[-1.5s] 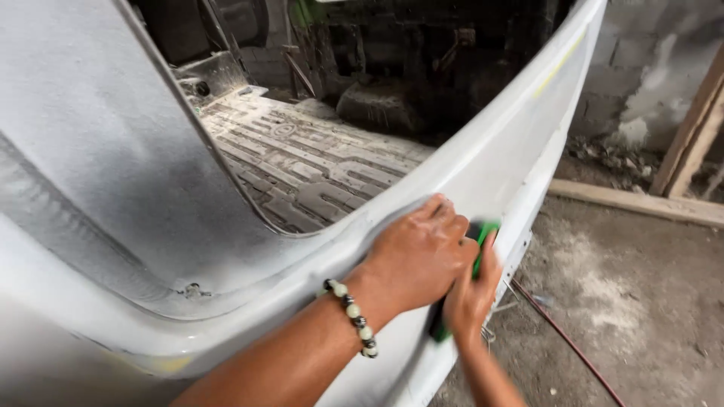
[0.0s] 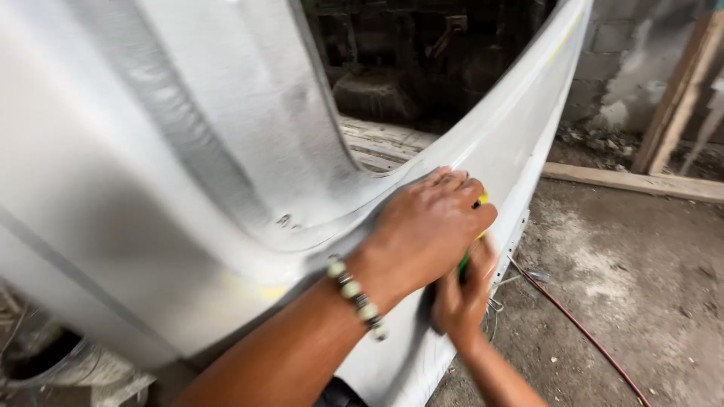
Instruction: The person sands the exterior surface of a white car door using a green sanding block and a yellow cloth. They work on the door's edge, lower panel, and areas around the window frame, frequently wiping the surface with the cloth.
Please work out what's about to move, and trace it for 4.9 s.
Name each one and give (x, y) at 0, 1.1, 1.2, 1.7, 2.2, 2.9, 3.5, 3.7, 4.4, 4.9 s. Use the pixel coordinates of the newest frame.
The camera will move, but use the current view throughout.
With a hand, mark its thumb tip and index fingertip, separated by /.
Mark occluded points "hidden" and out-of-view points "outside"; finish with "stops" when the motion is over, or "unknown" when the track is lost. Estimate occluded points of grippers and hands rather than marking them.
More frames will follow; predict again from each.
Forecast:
green sanding block: (455, 277) (314, 317) (305, 361) (282, 339) (393, 316) (462, 269) (488, 281) (479, 298) (480, 318) (497, 399)
yellow cloth: (480, 209) (405, 379) (405, 390) outside (246, 300) (290, 280) (403, 295) (433, 353) (435, 345) (513, 381)
left hand: (474, 222)/(482, 209) (404, 384)/(402, 374) (401, 387)/(398, 374) outside (272, 280)/(207, 267) (324, 270)/(279, 261) (384, 310)/(398, 282) (411, 369)/(431, 344) (426, 356)/(436, 334) (508, 376)/(507, 369)
right hand: (439, 271)/(459, 247) (255, 360)/(192, 359) (264, 391)/outside (228, 370)/(122, 395) (369, 335)/(378, 300) (446, 294)/(464, 257) (470, 287)/(486, 244) (465, 306)/(481, 262) (472, 312)/(487, 269) (495, 358)/(486, 344)

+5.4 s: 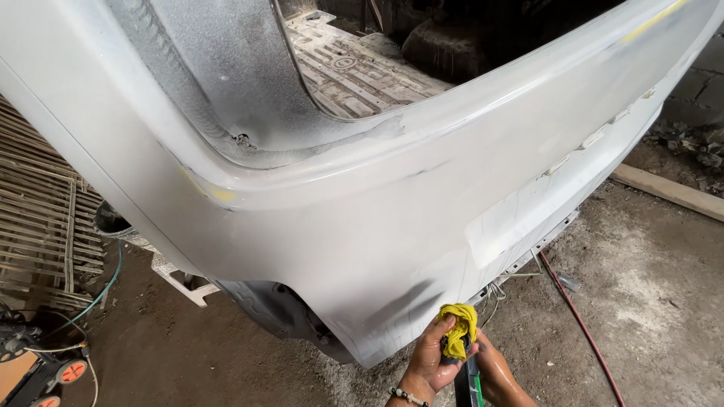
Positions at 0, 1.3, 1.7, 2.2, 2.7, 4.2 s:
green sanding block: (473, 379) (448, 354) (436, 381) (407, 280) (375, 258) (418, 271)
yellow cloth: (457, 330) (464, 231) (363, 328) (334, 283) (314, 273) (318, 258)
left hand: (452, 320)/(462, 310) (455, 223)/(463, 202) (362, 305)/(373, 292) (338, 267)/(343, 236) (326, 268)/(341, 223) (318, 246)/(332, 213)
right hand: (475, 329)/(458, 328) (453, 327)/(450, 321) (446, 351)/(450, 341) (398, 267)/(431, 250) (350, 263)/(366, 245) (424, 251)/(450, 243)

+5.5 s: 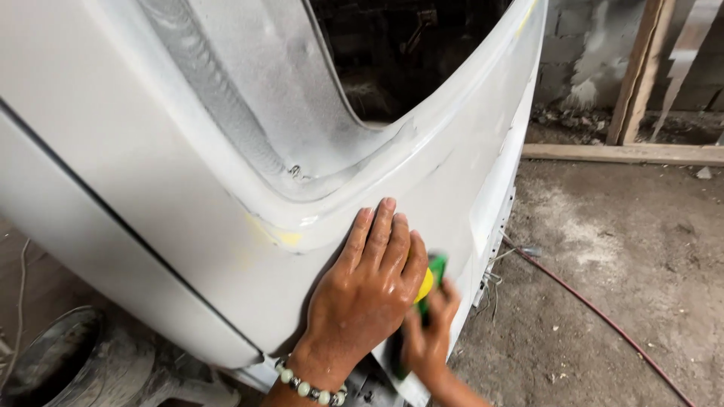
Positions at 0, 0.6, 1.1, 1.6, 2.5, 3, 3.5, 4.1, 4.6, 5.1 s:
green sanding block: (423, 308) (454, 252) (416, 359) (438, 348) (469, 289) (454, 293) (470, 245) (477, 227) (515, 201) (530, 138)
yellow cloth: (420, 284) (437, 319) (435, 315) (438, 326) (450, 307) (456, 301) (453, 302) (445, 276) (443, 260) (442, 247)
left hand: (414, 265)/(408, 235) (430, 294)/(423, 268) (425, 288)/(421, 270) (434, 301)/(426, 281) (447, 298)/(439, 271) (450, 287)/(441, 264) (447, 292)/(439, 266) (457, 261)/(462, 261) (544, 98)/(538, 98) (533, 113)/(527, 103)
right hand: (420, 292)/(440, 264) (435, 271)/(447, 244) (402, 384)/(413, 363) (431, 345)/(448, 313) (474, 263)/(487, 251) (459, 279)/(478, 254) (465, 232)/(484, 209) (477, 216)/(490, 188) (504, 167)/(514, 143) (524, 127)/(536, 108)

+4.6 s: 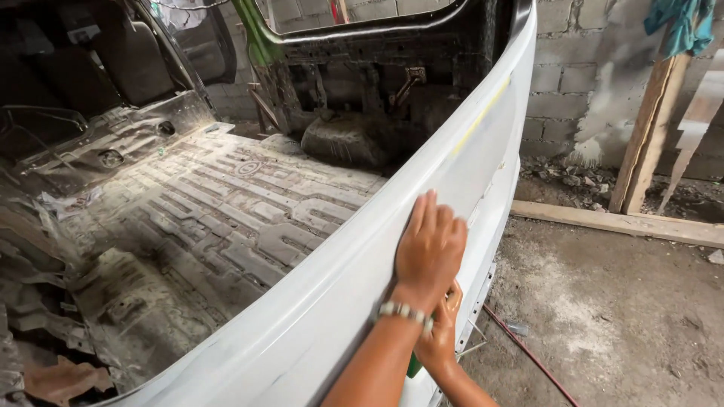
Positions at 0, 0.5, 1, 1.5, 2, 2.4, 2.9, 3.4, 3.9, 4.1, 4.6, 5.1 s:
green sanding block: (421, 345) (456, 258) (438, 260) (377, 328) (436, 264) (489, 206) (505, 176) (492, 180) (473, 202) (471, 200) (522, 217) (490, 174)
yellow cloth: outside outside (313, 393) outside (405, 288) (513, 145) (470, 245) (467, 264) (373, 293) (446, 209) (452, 241) (457, 271)
left hand: (455, 234)/(450, 230) (438, 253)/(433, 239) (336, 379)/(343, 371) (343, 389)/(328, 376) (409, 272)/(400, 274) (504, 143)/(505, 138) (468, 236)/(465, 221) (461, 249)/(457, 237) (383, 279)/(366, 276) (443, 193)/(432, 200) (520, 140)/(517, 137) (452, 256)/(447, 245)
right hand: (415, 298)/(429, 270) (450, 245)/(467, 223) (431, 247)/(450, 222) (374, 331)/(386, 299) (425, 264)/(441, 234) (485, 196)/(497, 172) (497, 164)/(511, 148) (483, 171)/(498, 150) (461, 199)/(475, 173) (463, 199)/(475, 173) (524, 194)/(525, 182) (482, 162)/(493, 141)

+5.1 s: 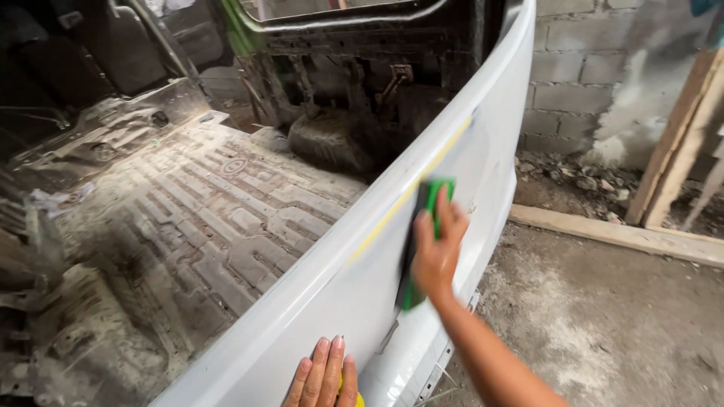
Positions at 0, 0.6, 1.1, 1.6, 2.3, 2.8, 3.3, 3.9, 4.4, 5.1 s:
green sanding block: (424, 243) (460, 167) (513, 114) (494, 125) (542, 126) (524, 114) (538, 73) (507, 151) (500, 181) (492, 205)
yellow cloth: (352, 396) (459, 215) (494, 167) (483, 159) (535, 77) (531, 121) (516, 148) (501, 163) (507, 162) (511, 164)
left hand: (352, 369)/(348, 351) (452, 205)/(449, 180) (489, 160)/(482, 142) (491, 156)/(486, 151) (530, 69)/(526, 70) (525, 116)/(524, 98) (507, 138)/(503, 126) (497, 159)/(495, 142) (500, 158)/(498, 139) (504, 162)/(504, 141)
right hand: (415, 226)/(432, 197) (459, 154)/(473, 129) (504, 100)/(516, 80) (496, 111)/(509, 85) (530, 110)/(535, 90) (520, 101)/(532, 80) (530, 60)/(540, 47) (508, 129)/(519, 118) (509, 155)/(519, 150) (502, 177)/(511, 171)

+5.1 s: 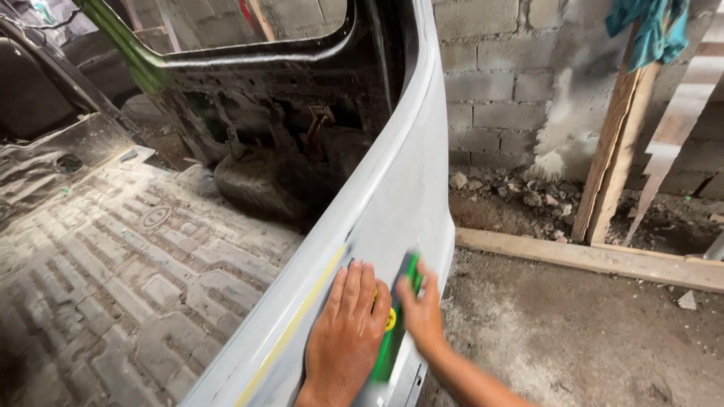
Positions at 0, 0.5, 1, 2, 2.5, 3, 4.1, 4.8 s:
green sanding block: (397, 317) (398, 306) (424, 224) (460, 112) (445, 119) (454, 83) (461, 96) (461, 151)
yellow cloth: (386, 315) (390, 323) (394, 279) (459, 158) (456, 159) (449, 154) (453, 148) (453, 173)
left hand: (378, 311)/(376, 281) (378, 316)/(379, 286) (389, 264)/(383, 265) (458, 158)/(454, 119) (453, 159)/(448, 124) (442, 149)/(440, 133) (444, 145)/(444, 127) (444, 164)/(441, 149)
right hand: (404, 282)/(419, 266) (400, 276)/(419, 254) (424, 202)/(438, 187) (447, 104)/(456, 82) (441, 127)/(447, 96) (444, 107)/(447, 73) (446, 81)/(455, 62) (453, 128)/(461, 118)

